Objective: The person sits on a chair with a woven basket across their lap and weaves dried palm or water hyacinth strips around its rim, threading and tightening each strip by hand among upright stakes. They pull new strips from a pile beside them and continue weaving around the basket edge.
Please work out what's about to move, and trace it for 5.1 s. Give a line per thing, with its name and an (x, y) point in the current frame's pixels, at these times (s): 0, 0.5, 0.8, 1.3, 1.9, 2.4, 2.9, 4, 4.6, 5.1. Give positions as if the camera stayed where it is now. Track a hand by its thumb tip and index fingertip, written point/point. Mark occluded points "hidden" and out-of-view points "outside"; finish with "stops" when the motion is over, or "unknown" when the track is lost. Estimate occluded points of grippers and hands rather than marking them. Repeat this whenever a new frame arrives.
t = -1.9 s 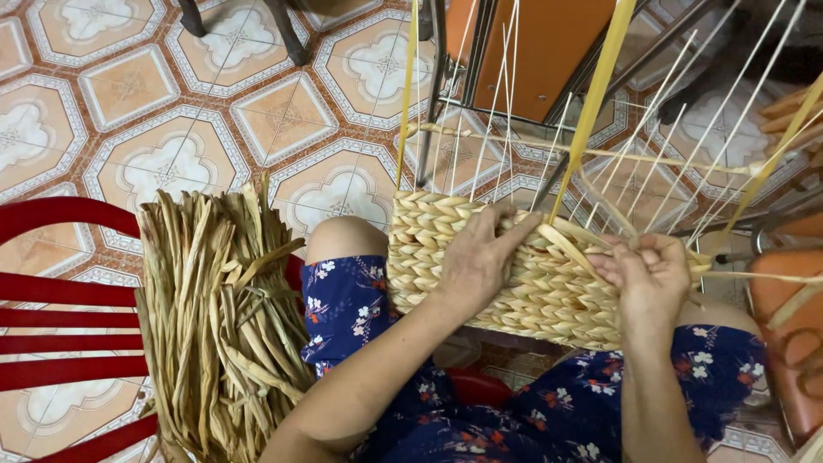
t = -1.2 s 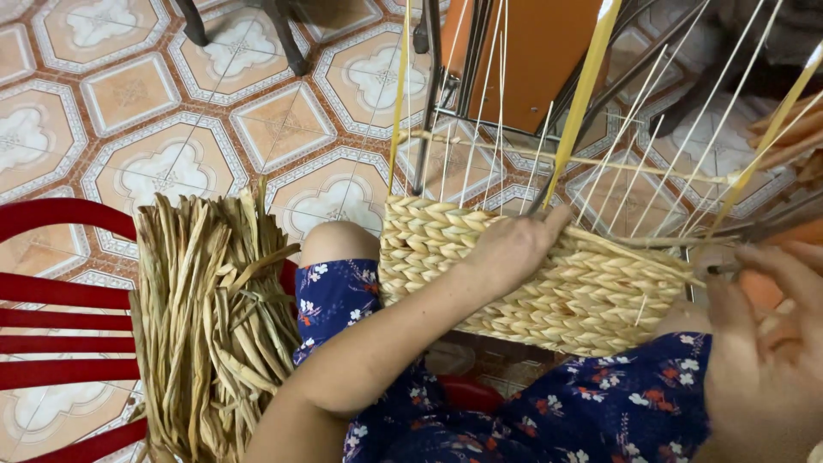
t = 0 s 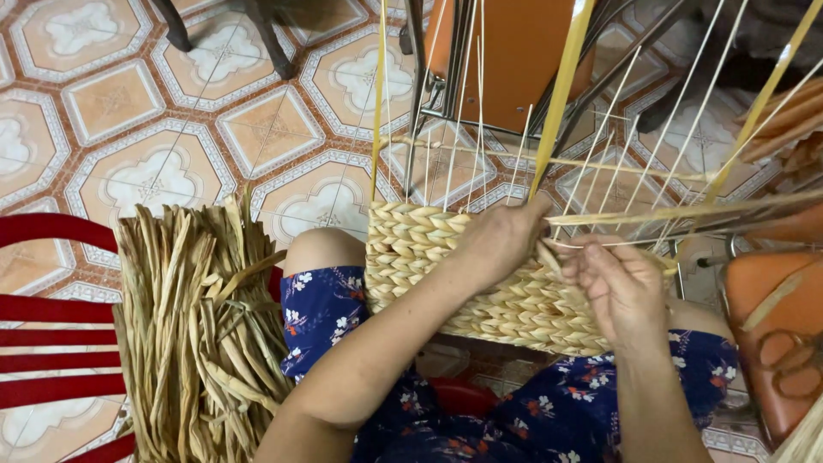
woven basket with upright stakes: (514, 279) (518, 274) (522, 279) (524, 274) (508, 277) (527, 264) (523, 277) (517, 276) (510, 278) (502, 267)
long dried hyacinth strip: (682, 212) (650, 268) hidden hidden hidden (680, 275) (689, 285) (685, 285) (673, 282) (674, 266)
short dried hyacinth strip: (550, 261) (584, 260) (571, 248) (586, 246) (572, 239) (586, 250) (603, 265) (569, 248) (581, 259) (583, 263)
long dried hyacinth strip: hidden hidden hidden hidden (179, 234) (403, 283) (740, 259) (702, 295) (704, 305) (673, 282)
left hand: (545, 221)/(542, 223) (555, 221)/(560, 225) (543, 231)/(550, 211) (203, 250)/(195, 244) (177, 230)/(181, 227) (511, 292)/(516, 275) (550, 224)/(547, 213) (549, 210)/(539, 213) (547, 215)/(539, 219) (540, 217)/(533, 219)
right hand: (593, 243)/(582, 236) (600, 250)/(622, 251) (581, 263)/(582, 244) (589, 258)/(592, 242) (586, 251)/(584, 241) (565, 295)/(563, 277) (806, 289)/(774, 267) (563, 261)/(582, 242) (607, 292)/(610, 283) (681, 307)/(679, 292)

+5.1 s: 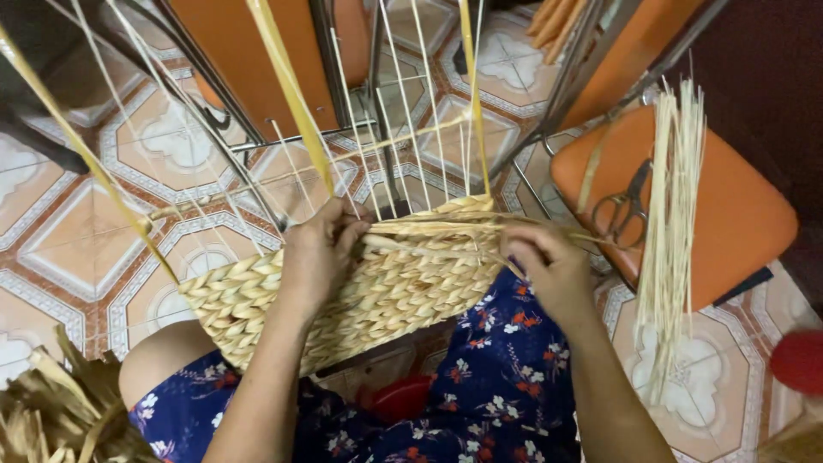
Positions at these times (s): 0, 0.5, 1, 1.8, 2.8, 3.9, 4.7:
woven basket with upright stakes: (354, 286) (351, 284) (347, 284) (348, 285) (349, 286) (350, 280) (375, 279)
short dried hyacinth strip: (418, 250) (426, 251) (422, 250) (420, 246) (424, 250) (427, 246) (439, 255)
long dried hyacinth strip: (502, 228) (518, 230) (514, 229) (513, 228) (511, 229) (509, 223) (497, 228)
thin pale reed stake: hidden hidden hidden (687, 281) (665, 284) (631, 314) (448, 93)
left hand: (366, 223)/(363, 227) (369, 225)/(367, 225) (369, 224)/(367, 223) (371, 223)/(368, 222) (370, 225)/(367, 222) (370, 219)/(369, 221) (389, 222)/(371, 222)
right hand: (521, 244)/(517, 231) (645, 247)/(652, 254) (654, 260)/(661, 254) (691, 284)/(695, 280) (657, 282)/(660, 284) (640, 308)/(632, 304) (438, 133)/(439, 131)

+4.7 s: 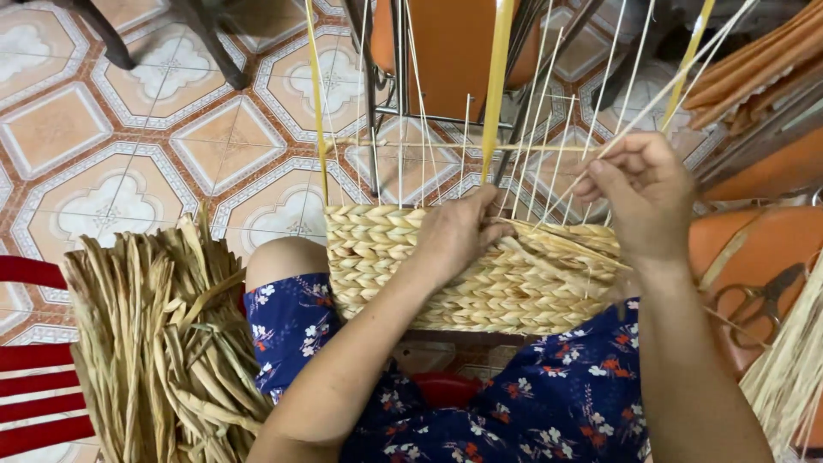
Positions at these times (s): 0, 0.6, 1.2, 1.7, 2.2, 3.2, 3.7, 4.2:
long dried hyacinth strip: (611, 260) (623, 266) (623, 267) (627, 281) (605, 298) (619, 282) (635, 164) (632, 214)
short dried hyacinth strip: (553, 270) (526, 307) (529, 250) (580, 179) (552, 219) hidden hidden hidden
long dried hyacinth strip: (624, 265) (642, 277) (648, 276) (646, 288) (636, 299) (657, 298) (640, 195) (682, 136)
thin pale reed stake: (637, 120) (544, 120) (532, 108) (506, 109) (518, 103) (546, 90) (543, 96) hidden
left hand: (512, 223)/(494, 216) (492, 234)/(500, 211) (505, 207)/(506, 211) (506, 215)/(496, 222) (511, 216)/(512, 225) (514, 193)/(516, 202) (532, 216)/(514, 224) (528, 213)/(531, 217)
right hand: (607, 156)/(610, 153) (525, 169)/(524, 168) (533, 265)/(535, 266) (529, 228)/(532, 226) (557, 233)/(568, 209) (569, 266)/(582, 252) (559, 250)/(552, 235) (562, 233)/(549, 221)

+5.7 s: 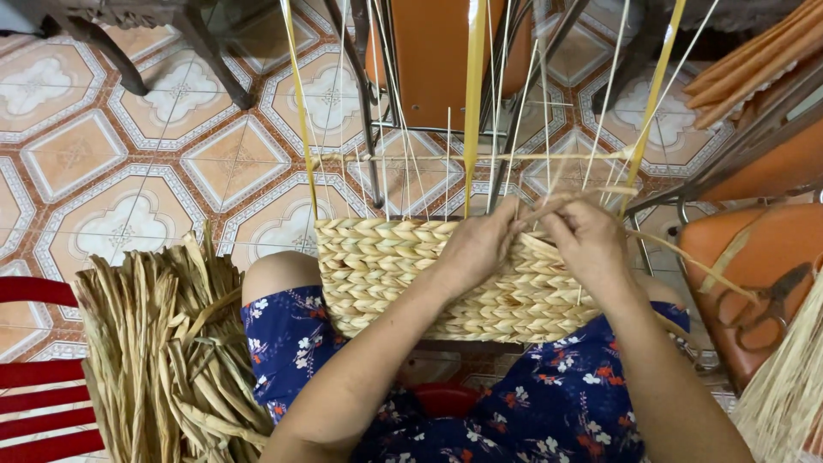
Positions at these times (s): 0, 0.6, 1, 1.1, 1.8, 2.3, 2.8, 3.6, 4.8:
long dried hyacinth strip: (617, 293) (589, 294) (551, 278) (563, 265) hidden hidden hidden hidden hidden
long dried hyacinth strip: (637, 234) (640, 270) (624, 264) (624, 263) (628, 193) (639, 223) (649, 251) (683, 262) (688, 304)
left hand: (521, 225)/(516, 227) (539, 220)/(534, 233) (519, 224)/(525, 181) (525, 228)/(533, 197) (529, 226)/(529, 219) (547, 220)/(553, 221) (541, 200)/(539, 191) (558, 218)/(545, 222) (554, 228)/(559, 199)
right hand: (547, 224)/(545, 214) (573, 244)/(586, 237) (555, 290)/(560, 276) (569, 279)/(567, 270) (567, 205)/(564, 194) (611, 231)/(614, 203) (586, 251)/(599, 238) (583, 217)/(581, 207) (596, 241)/(613, 241)

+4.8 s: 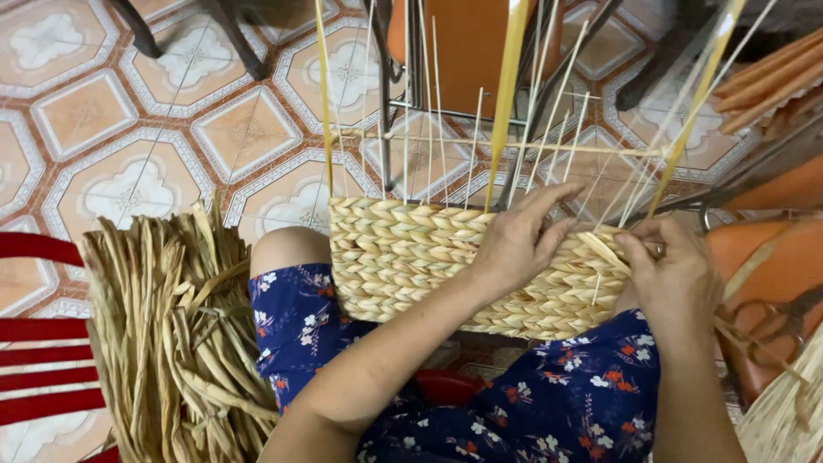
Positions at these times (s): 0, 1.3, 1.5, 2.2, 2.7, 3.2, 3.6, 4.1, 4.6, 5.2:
woven basket with upright stakes: (480, 270) hidden hidden hidden (491, 266) (464, 265) (464, 268) stops
long dried hyacinth strip: (707, 313) hidden hidden hidden (679, 295) (709, 291) (722, 307) (716, 320) (711, 292) (688, 216)
long dried hyacinth strip: hidden (177, 355) (177, 355) (151, 345) (417, 301) (761, 286) (705, 270) (708, 262) (692, 258) (700, 287)
left hand: (573, 226)/(581, 196) (184, 290)/(171, 295) (182, 291)/(174, 297) (154, 281)/(160, 277) (487, 272)/(489, 285) (555, 236)/(557, 224) (587, 222)/(577, 221) (588, 235)/(578, 239) (585, 218)/(588, 216) (588, 229)/(581, 225)

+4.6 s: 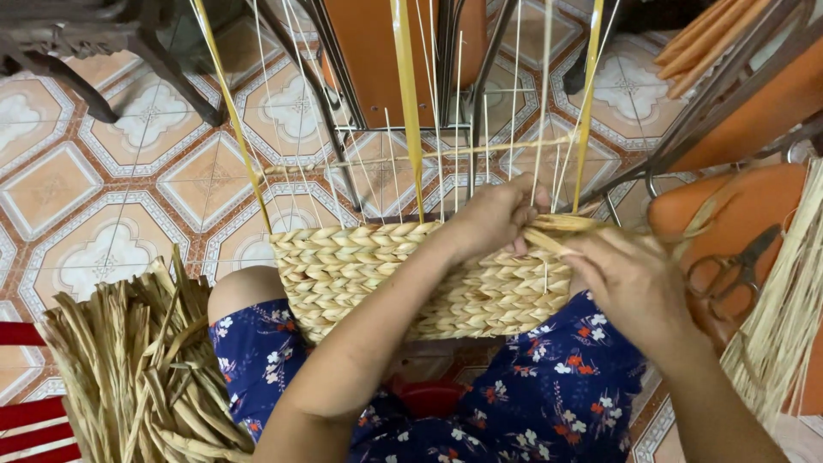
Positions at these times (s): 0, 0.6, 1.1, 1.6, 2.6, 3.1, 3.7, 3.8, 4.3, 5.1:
long dried hyacinth strip: (662, 268) (630, 197) (668, 172) (650, 173) hidden hidden hidden hidden hidden hidden
long dried hyacinth strip: (637, 238) (649, 264) (618, 278) (615, 274) (716, 211) (663, 109) (615, 168) (631, 162) (708, 196) (473, 232)
left hand: (534, 214)/(538, 211) (540, 223)/(533, 220) (545, 214)/(540, 219) (559, 207)/(553, 203) (580, 230)/(579, 225) (573, 219)/(557, 217) (561, 204)/(561, 208) (556, 199)/(561, 207) (557, 198)/(562, 189) (587, 207)/(582, 212)
right hand: (571, 256)/(573, 247) (560, 202)/(564, 193) (605, 201)/(595, 183) (595, 226)/(603, 221) (593, 226)/(596, 212) (577, 193)/(589, 177) (603, 185)/(608, 176) (621, 180)/(623, 165) (718, 177)/(698, 178) (597, 232)/(586, 216)

